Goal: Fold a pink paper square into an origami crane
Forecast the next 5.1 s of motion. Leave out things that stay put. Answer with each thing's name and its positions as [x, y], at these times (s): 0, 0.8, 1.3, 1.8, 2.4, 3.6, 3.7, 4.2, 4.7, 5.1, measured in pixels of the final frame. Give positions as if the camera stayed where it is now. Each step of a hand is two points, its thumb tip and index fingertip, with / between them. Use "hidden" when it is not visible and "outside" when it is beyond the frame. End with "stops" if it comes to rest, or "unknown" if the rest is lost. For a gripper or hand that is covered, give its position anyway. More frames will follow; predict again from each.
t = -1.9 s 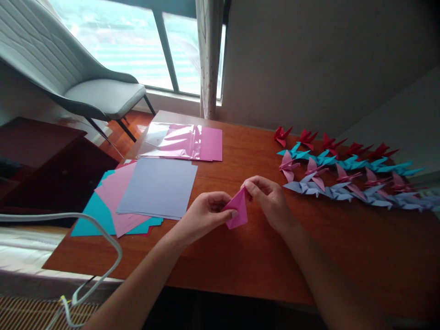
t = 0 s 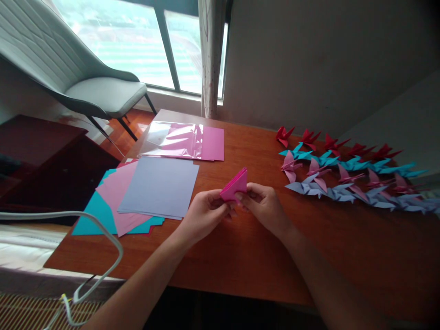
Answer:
folded pink origami paper: [236, 186] [239, 204] [237, 196] [232, 185] [234, 185] [233, 186] [232, 186] [230, 185] [231, 190] [235, 195]
left hand: [240, 204]/[239, 206] [241, 205]/[237, 216] [238, 202]/[237, 210] [234, 192]/[234, 199] [240, 201]/[238, 202] [235, 198]/[238, 197] [235, 197]/[238, 195] [231, 192]/[235, 192] [230, 191]/[234, 190] [235, 195]/[237, 199]
right hand: [235, 194]/[238, 201] [239, 192]/[243, 199] [241, 188]/[240, 192] [235, 194]/[237, 196] [237, 195]/[239, 195] [240, 193]/[239, 193] [242, 193]/[239, 192] [240, 198]/[230, 195] [244, 199]/[227, 196] [234, 198]/[242, 179]

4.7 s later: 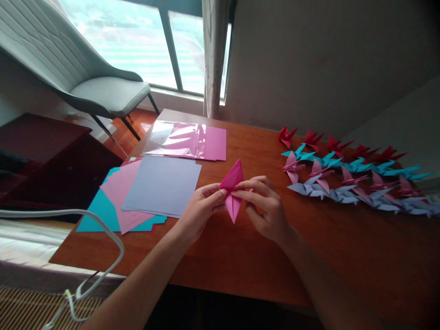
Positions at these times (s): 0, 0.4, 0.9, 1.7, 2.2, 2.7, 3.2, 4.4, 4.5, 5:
folded pink origami paper: [233, 190] [237, 195] [243, 198] [243, 202] [246, 196] [245, 193] [244, 194] [242, 200] [243, 198] [243, 196]
left hand: [232, 190]/[236, 190] [237, 195]/[239, 199] [241, 196]/[244, 199] [251, 217]/[249, 219] [245, 206]/[244, 207] [248, 205]/[247, 208] [245, 210]/[245, 213] [233, 193]/[228, 210] [236, 196]/[234, 209] [245, 211]/[244, 214]
right hand: [247, 199]/[230, 195] [237, 197]/[244, 179] [238, 194]/[242, 201] [236, 200]/[236, 200] [239, 196]/[238, 195] [244, 197]/[239, 188] [235, 194]/[239, 197] [233, 201]/[234, 201] [234, 198]/[235, 200] [233, 195]/[240, 200]

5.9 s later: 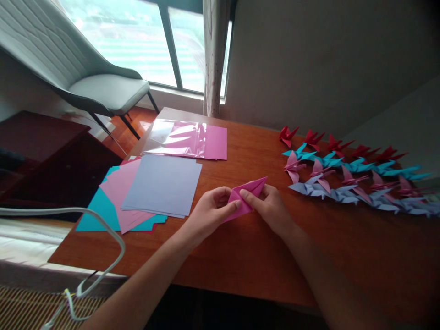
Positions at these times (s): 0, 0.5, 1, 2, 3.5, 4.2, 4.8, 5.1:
folded pink origami paper: [243, 198] [238, 188] [235, 193] [234, 191] [237, 193] [237, 193] [235, 193] [232, 190]
left hand: [246, 202]/[239, 205] [239, 196]/[236, 195] [236, 189]/[235, 197] [233, 187]/[226, 203] [242, 197]/[245, 193] [242, 196]/[246, 193] [237, 192]/[243, 197] [234, 193]/[233, 198]
right hand: [240, 191]/[241, 196] [237, 197]/[235, 191] [237, 197]/[235, 198] [237, 199]/[236, 207] [243, 190]/[244, 182] [246, 190]/[246, 184] [242, 202]/[235, 200] [238, 206]/[227, 204]

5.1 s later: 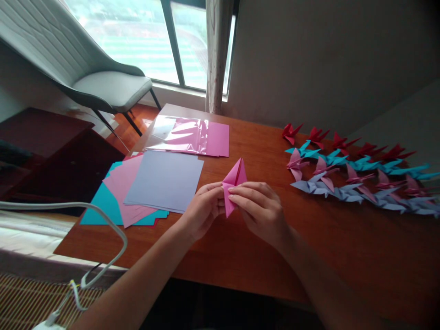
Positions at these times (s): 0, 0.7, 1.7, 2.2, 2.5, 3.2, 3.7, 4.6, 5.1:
folded pink origami paper: [234, 186] [236, 188] [235, 189] [238, 190] [240, 193] [247, 189] [250, 187] [253, 186] [255, 184]
left hand: [235, 189]/[234, 194] [236, 185]/[242, 190] [238, 185]/[240, 194] [239, 187]/[237, 200] [240, 188]/[236, 203] [245, 195]/[241, 202] [245, 194]/[239, 204] [245, 192]/[241, 202] [246, 193]/[244, 202]
right hand: [239, 203]/[228, 200] [245, 184]/[245, 186] [238, 194]/[240, 198] [239, 196]/[238, 205] [238, 197]/[236, 202] [241, 190]/[240, 196] [244, 188]/[244, 196] [249, 182]/[254, 193] [251, 182]/[255, 191]

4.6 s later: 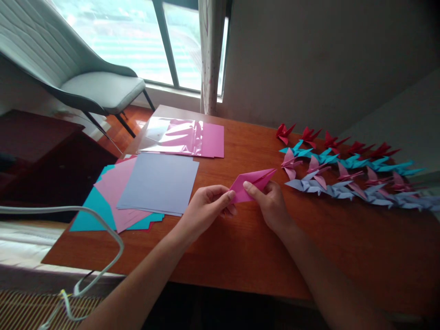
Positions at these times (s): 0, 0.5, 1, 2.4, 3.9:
folded pink origami paper: [248, 186] [250, 184] [242, 188] [242, 189] [245, 211]
left hand: [240, 193]/[236, 203] [241, 193]/[240, 203] [240, 195]/[236, 200] [234, 192]/[231, 197] [233, 230]/[241, 217]
right hand: [244, 183]/[249, 193] [246, 182]/[250, 191] [243, 185]/[239, 188] [250, 177]/[251, 177] [260, 210]/[254, 205]

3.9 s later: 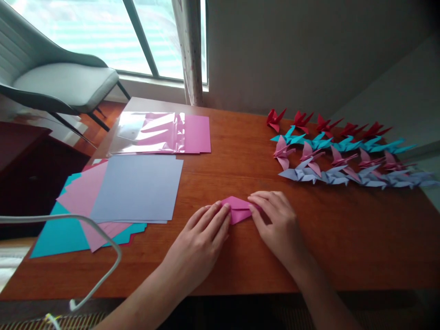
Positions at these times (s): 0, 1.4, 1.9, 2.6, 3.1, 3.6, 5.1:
left hand: [225, 233]/[233, 217] [229, 222]/[233, 216] [229, 221]/[233, 215] [228, 217]/[233, 217] [230, 212]/[233, 215] stops
right hand: [253, 208]/[245, 203] [244, 221]/[233, 216] [240, 218]/[236, 221] [242, 217]/[238, 221] [241, 215]/[239, 219] [241, 213]/[239, 217] [242, 212]/[238, 214]

